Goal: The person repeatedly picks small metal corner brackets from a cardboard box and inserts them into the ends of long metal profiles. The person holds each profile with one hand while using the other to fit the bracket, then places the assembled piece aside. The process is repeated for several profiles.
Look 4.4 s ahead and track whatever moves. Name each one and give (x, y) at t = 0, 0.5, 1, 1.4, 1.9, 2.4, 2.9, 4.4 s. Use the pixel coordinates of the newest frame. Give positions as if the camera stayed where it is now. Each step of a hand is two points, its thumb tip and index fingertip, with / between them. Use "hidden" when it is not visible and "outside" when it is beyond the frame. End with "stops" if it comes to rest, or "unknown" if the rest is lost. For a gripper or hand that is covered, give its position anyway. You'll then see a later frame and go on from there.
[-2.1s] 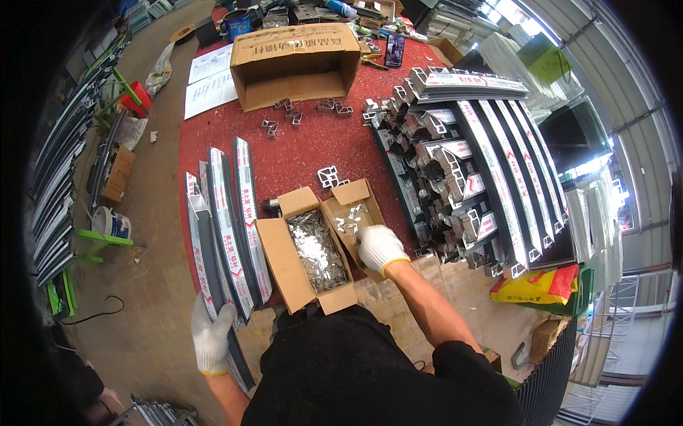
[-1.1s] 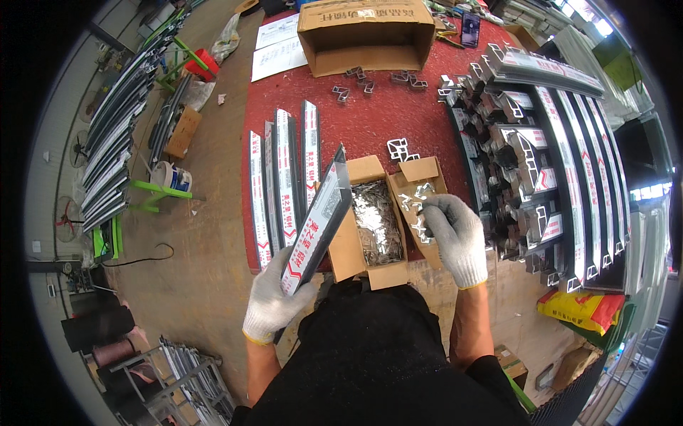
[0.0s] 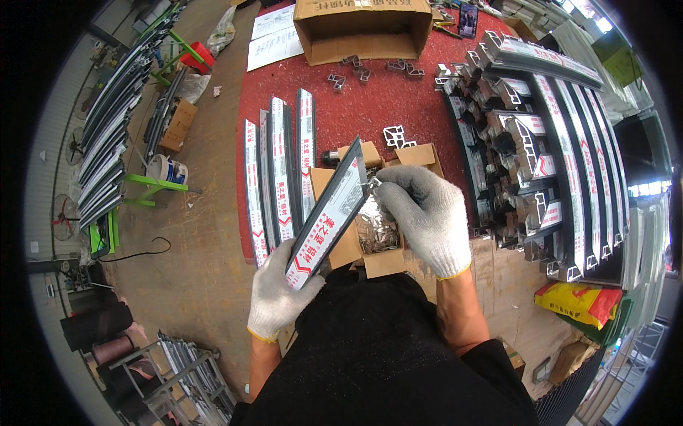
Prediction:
grey metal profile with printed film: (320, 232) (314, 228) (331, 235) (335, 237) (329, 239) (290, 247) (268, 265) (314, 260)
chunky aluminium corner connector: (362, 75) (362, 75) (362, 75) (362, 75) (362, 75) (362, 75) (367, 72) (347, 191)
left hand: (319, 279)/(293, 245) (315, 273)/(295, 246) (319, 286)/(295, 247) (324, 289)/(299, 250) (323, 290)/(304, 254) (297, 282)/(283, 253) (271, 298)/(267, 285) (305, 291)/(311, 282)
right hand: (386, 189)/(383, 178) (377, 178)/(365, 175) (379, 150)/(366, 151) (387, 158)/(375, 160) (372, 179)/(361, 172) (367, 146)/(370, 139) (365, 81)/(374, 74) (350, 205)/(332, 165)

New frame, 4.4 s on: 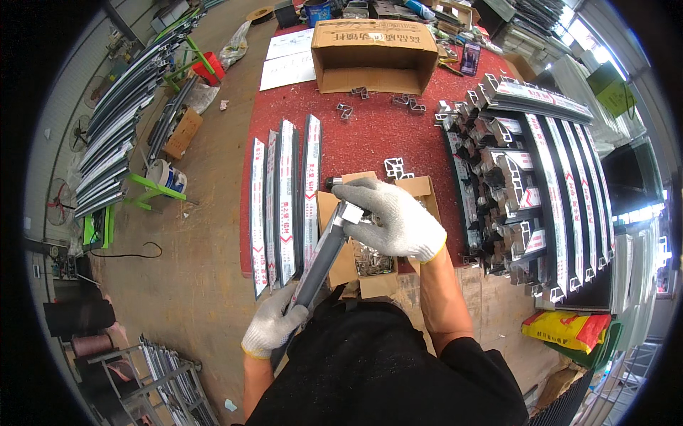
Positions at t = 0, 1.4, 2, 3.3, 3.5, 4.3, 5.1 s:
grey metal profile with printed film: (314, 277) (288, 252) (260, 259) (233, 237) (235, 236) (234, 258) (255, 256)
soft-faced mallet: (332, 184) (332, 184) (332, 184) (291, 191) (257, 217) (328, 216) (312, 245)
chunky aluminium corner connector: (353, 214) (323, 200) (265, 205) (242, 201) (247, 210) (247, 223) (273, 221)
left hand: (301, 306)/(307, 299) (295, 289)/(271, 272) (271, 287)/(255, 279) (237, 271)/(221, 260) (238, 271)/(221, 259) (237, 282)/(226, 270) (259, 284)/(244, 270)
right hand: (353, 228)/(339, 190) (415, 186)/(412, 173) (332, 311)/(325, 296) (306, 254)/(322, 245) (296, 269)/(313, 257) (328, 241)/(343, 240) (377, 230)/(380, 232)

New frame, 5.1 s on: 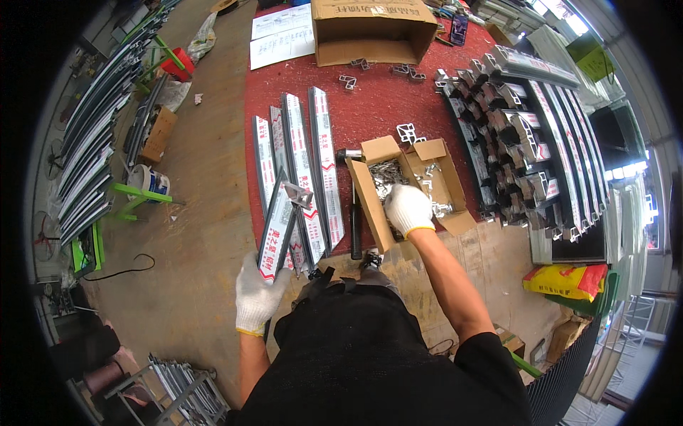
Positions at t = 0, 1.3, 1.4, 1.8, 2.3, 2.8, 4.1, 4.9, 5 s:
grey metal profile with printed film: (274, 240) (297, 235) (298, 236) (305, 236) (309, 239) (314, 236) (326, 240) (333, 238) (333, 238)
chunky aluminium corner connector: (299, 196) (329, 201) (329, 202) (339, 206) (344, 208) (350, 208) (371, 217) (377, 219) (377, 220)
small flat metal corner bracket: hidden (416, 191) (415, 191) (414, 201) (428, 191) (425, 179) (376, 178) stops
left hand: (285, 269)/(264, 258) (300, 268)/(281, 250) (300, 269)/(281, 250) (308, 272)/(283, 254) (322, 271)/(290, 256) (315, 270)/(291, 250) (318, 278)/(293, 249) (321, 279)/(298, 250) (320, 281)/(299, 250)
right hand: (393, 197)/(394, 199) (419, 200)/(408, 195) (419, 202)/(408, 197) (429, 202)/(418, 193) (423, 198)/(424, 191) (431, 190)/(427, 176) (384, 185)/(382, 171) (382, 179)/(372, 178) (376, 190)/(372, 179)

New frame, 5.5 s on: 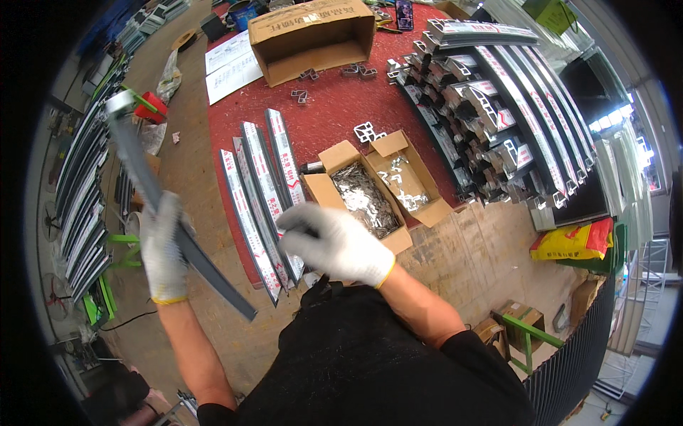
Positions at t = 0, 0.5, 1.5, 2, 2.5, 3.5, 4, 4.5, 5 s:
grey metal profile with printed film: (168, 222) (261, 257) (313, 281) (329, 282) (337, 281) (340, 281) (341, 284) (339, 277) (316, 272)
chunky aluminium corner connector: (120, 103) (139, 233) hidden hidden hidden hidden hidden hidden hidden
small flat metal corner bracket: hidden hidden hidden (372, 183) (354, 212) (357, 212) (346, 206) (336, 200) (327, 195)
left hand: (171, 199)/(173, 203) (205, 277)/(207, 263) (297, 301)/(303, 307) (316, 298)/(323, 314) (325, 297)/(329, 308) (329, 306)/(329, 299) (332, 299)/(330, 300) (333, 289)/(328, 291) (311, 294)/(308, 292)
right hand: (286, 244)/(282, 223) (303, 269)/(294, 257) (395, 176)/(397, 175) (385, 184)/(378, 177) (364, 204)/(357, 200) (367, 210)/(360, 203) (368, 223)/(366, 214) (356, 218)/(358, 211) (361, 134)/(354, 128)

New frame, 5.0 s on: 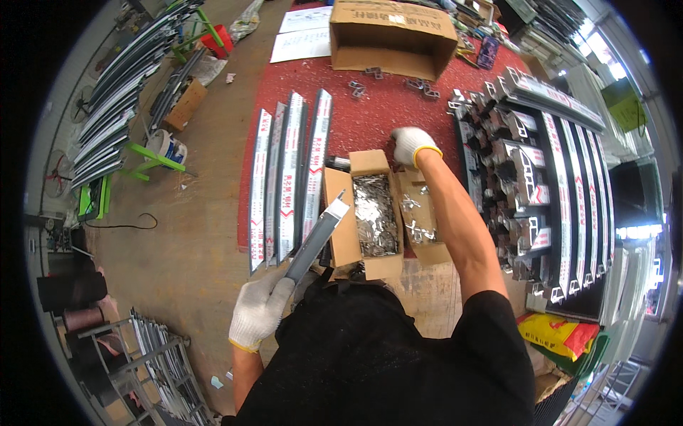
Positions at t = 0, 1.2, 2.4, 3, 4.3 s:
grey metal profile with printed film: (301, 262) (299, 247) (307, 249) (286, 251) (297, 264)
chunky aluminium corner connector: (397, 138) (389, 167) (347, 191) (312, 190) (321, 206)
small flat metal corner bracket: (341, 195) (334, 178) hidden hidden (339, 195)
right hand: (400, 149)/(396, 141) (385, 174)/(396, 143) (355, 180)/(353, 180) (371, 216)/(372, 210) (394, 206)/(389, 196)

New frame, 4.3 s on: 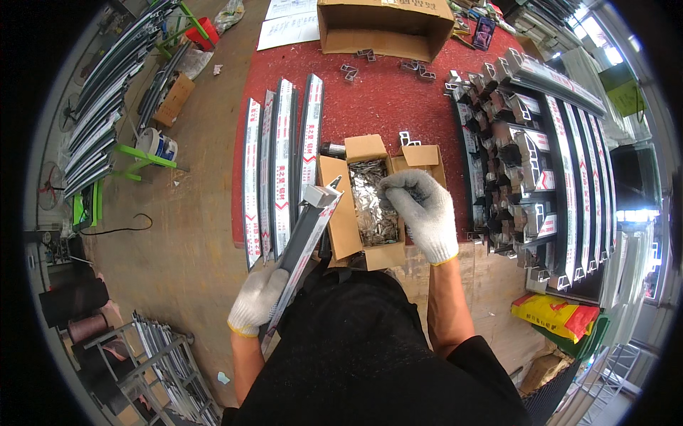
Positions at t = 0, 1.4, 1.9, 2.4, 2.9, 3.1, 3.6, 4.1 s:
grey metal profile with printed film: (296, 258) (299, 270) (279, 260) (316, 164) (501, 163) (570, 144) (545, 117) (542, 96)
chunky aluminium corner connector: (317, 196) (323, 210) (297, 184) (359, 23) (635, 90) hidden hidden hidden
small flat metal corner bracket: (380, 189) (347, 192) hidden hidden hidden hidden hidden hidden
left hand: (281, 269)/(286, 269) (284, 283)/(290, 296) (264, 252)/(284, 271) (315, 110)/(326, 163) (334, 113)/(347, 104) (286, 112)/(299, 114) (225, 158)/(233, 155) (235, 147)/(241, 147)
right hand: (395, 193)/(388, 183) (358, 193)/(347, 178) (358, 196)/(357, 152) (289, 221)/(322, 192) (537, 136)/(529, 156) (602, 118)/(591, 144) (565, 102)/(573, 112) (563, 90)/(565, 94)

